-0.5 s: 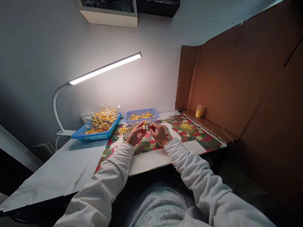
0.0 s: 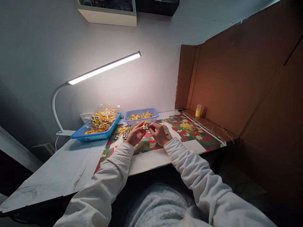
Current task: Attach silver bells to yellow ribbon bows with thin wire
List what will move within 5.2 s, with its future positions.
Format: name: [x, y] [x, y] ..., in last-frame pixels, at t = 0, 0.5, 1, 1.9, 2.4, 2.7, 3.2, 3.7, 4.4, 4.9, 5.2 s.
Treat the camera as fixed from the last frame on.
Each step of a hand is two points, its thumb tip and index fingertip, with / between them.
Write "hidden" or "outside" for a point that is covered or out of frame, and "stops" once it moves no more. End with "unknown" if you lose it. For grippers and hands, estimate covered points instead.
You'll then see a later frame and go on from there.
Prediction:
yellow ribbon bow: [144, 125] [144, 125] [144, 125] [147, 125] [147, 125] [147, 125] [147, 127] [146, 127] [148, 126] [149, 129] [150, 132]
left hand: [143, 127]/[143, 119] [143, 127]/[143, 119] [144, 128]/[144, 119] [146, 129]/[146, 120] [146, 129]/[146, 122] [146, 129]/[146, 121] [145, 129]/[147, 121] [144, 128]/[148, 123] [146, 129]/[147, 123] [149, 131]/[149, 126] [151, 135]/[152, 130]
right hand: [150, 128]/[148, 130] [150, 128]/[149, 130] [150, 129]/[148, 130] [149, 128]/[148, 130] [148, 128]/[147, 128] [148, 127]/[147, 129] [147, 129]/[145, 131] [146, 130]/[145, 132] [149, 128]/[148, 131] [148, 129]/[147, 129] [152, 122]/[150, 124]

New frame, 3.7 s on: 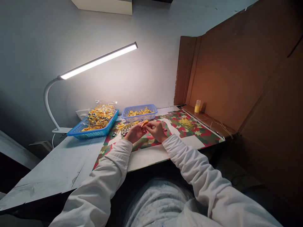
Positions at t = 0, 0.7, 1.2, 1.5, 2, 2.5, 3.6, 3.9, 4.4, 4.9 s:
yellow ribbon bow: [144, 123] [147, 122] [148, 126] [148, 128] [147, 132] stops
left hand: [142, 124]/[146, 119] [145, 125]/[145, 119] [147, 127]/[148, 122] [149, 131]/[150, 127] [147, 133]/[150, 130] [138, 130]/[139, 131] [146, 126]/[145, 125] [146, 125]/[144, 125] [144, 123]/[144, 124] [147, 133]/[144, 134]
right hand: [144, 126]/[143, 128] [147, 124]/[146, 127] [147, 125]/[145, 125] [150, 118]/[149, 120] [155, 105]/[154, 107] [151, 119]/[151, 120] [145, 126]/[146, 129] [145, 126]/[146, 130] [145, 125]/[145, 128] [149, 123]/[149, 126]

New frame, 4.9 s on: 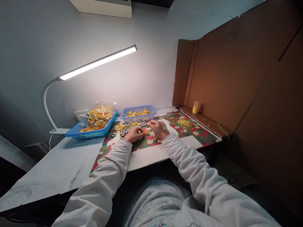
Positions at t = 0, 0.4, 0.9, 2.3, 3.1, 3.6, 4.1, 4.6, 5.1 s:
yellow ribbon bow: [144, 132] [145, 126] [146, 124] [147, 124] [147, 124] [146, 126] [146, 126] [146, 125] [148, 129]
left hand: [146, 133]/[143, 135] [146, 126]/[144, 129] [146, 126]/[143, 127] [146, 126]/[142, 127] [146, 127]/[142, 128] [145, 127]/[143, 128] [145, 127]/[145, 128] [144, 126]/[143, 127] [146, 132]/[146, 134]
right hand: [148, 123]/[148, 127] [148, 122]/[147, 126] [148, 122]/[146, 125] [148, 125]/[149, 130] [148, 125]/[151, 130] [148, 126]/[151, 130] [147, 125]/[150, 130] [146, 124]/[147, 122] [153, 115]/[153, 117]

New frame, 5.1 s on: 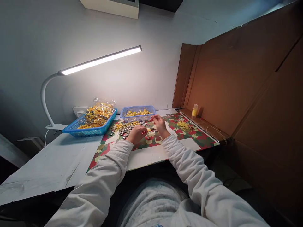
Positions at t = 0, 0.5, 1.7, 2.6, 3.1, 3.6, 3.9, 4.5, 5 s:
yellow ribbon bow: [147, 129] [147, 127] hidden [150, 145] [151, 145] [148, 145] stops
thin gold wire: [150, 124] [156, 115] [151, 124] [146, 132] [146, 133] hidden hidden hidden hidden
left hand: [145, 132]/[146, 134] [148, 130]/[147, 130] [143, 140]/[141, 143] [150, 147]/[149, 150] [152, 147]/[149, 150] [122, 132]/[121, 133] [120, 132]/[119, 134] [112, 117]/[109, 119] [122, 112]/[120, 114]
right hand: [153, 115]/[153, 117] [161, 103]/[160, 105] [157, 112]/[157, 112] [141, 120]/[143, 121] [142, 121]/[141, 122] unknown

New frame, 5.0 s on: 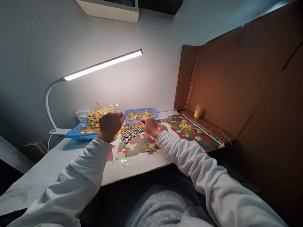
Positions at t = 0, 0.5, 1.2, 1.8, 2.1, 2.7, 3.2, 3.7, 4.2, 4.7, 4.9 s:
thin gold wire: hidden [147, 138] [148, 157] [154, 162] [154, 165] [153, 166] [152, 168] [152, 167] [152, 169] [153, 148] hidden
left hand: [124, 116]/[122, 118] [144, 141]/[141, 144] [145, 161]/[145, 160] [150, 163]/[150, 161] [153, 162]/[151, 162] [154, 163]/[153, 162] [152, 162]/[151, 163] [151, 162]/[150, 162] [152, 162]/[152, 164] [149, 151]/[147, 154] [151, 148]/[144, 152]
right hand: [140, 123]/[140, 124] [155, 133]/[155, 138] [151, 155]/[152, 154] [155, 156]/[156, 156] [154, 158]/[156, 157] [154, 160]/[156, 158] [153, 162]/[154, 159] [155, 160]/[154, 161] [154, 162]/[152, 161] [158, 144]/[156, 148] [156, 144]/[157, 148]

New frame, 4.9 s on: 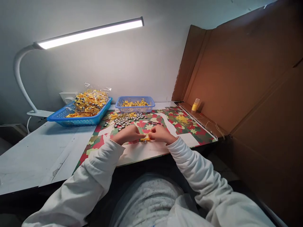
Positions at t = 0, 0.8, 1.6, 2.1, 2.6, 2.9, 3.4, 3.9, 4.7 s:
yellow ribbon bow: [146, 138] [145, 132] [143, 130] [142, 130] [142, 130] [142, 131] [142, 130] [142, 130] [146, 129]
left hand: [145, 138]/[137, 142] [146, 130]/[142, 129] [145, 131]/[141, 132] [144, 130]/[141, 132] [144, 131]/[141, 135] [143, 132]/[141, 136] [143, 131]/[139, 135] [142, 130]/[138, 133] [143, 130]/[143, 133]
right hand: [150, 134]/[152, 138] [145, 131]/[148, 134] [146, 129]/[146, 133] [146, 129]/[147, 133] [146, 128]/[148, 134] [144, 130]/[147, 134] [141, 124]/[142, 127] [143, 135]/[148, 138] [148, 134]/[150, 139]

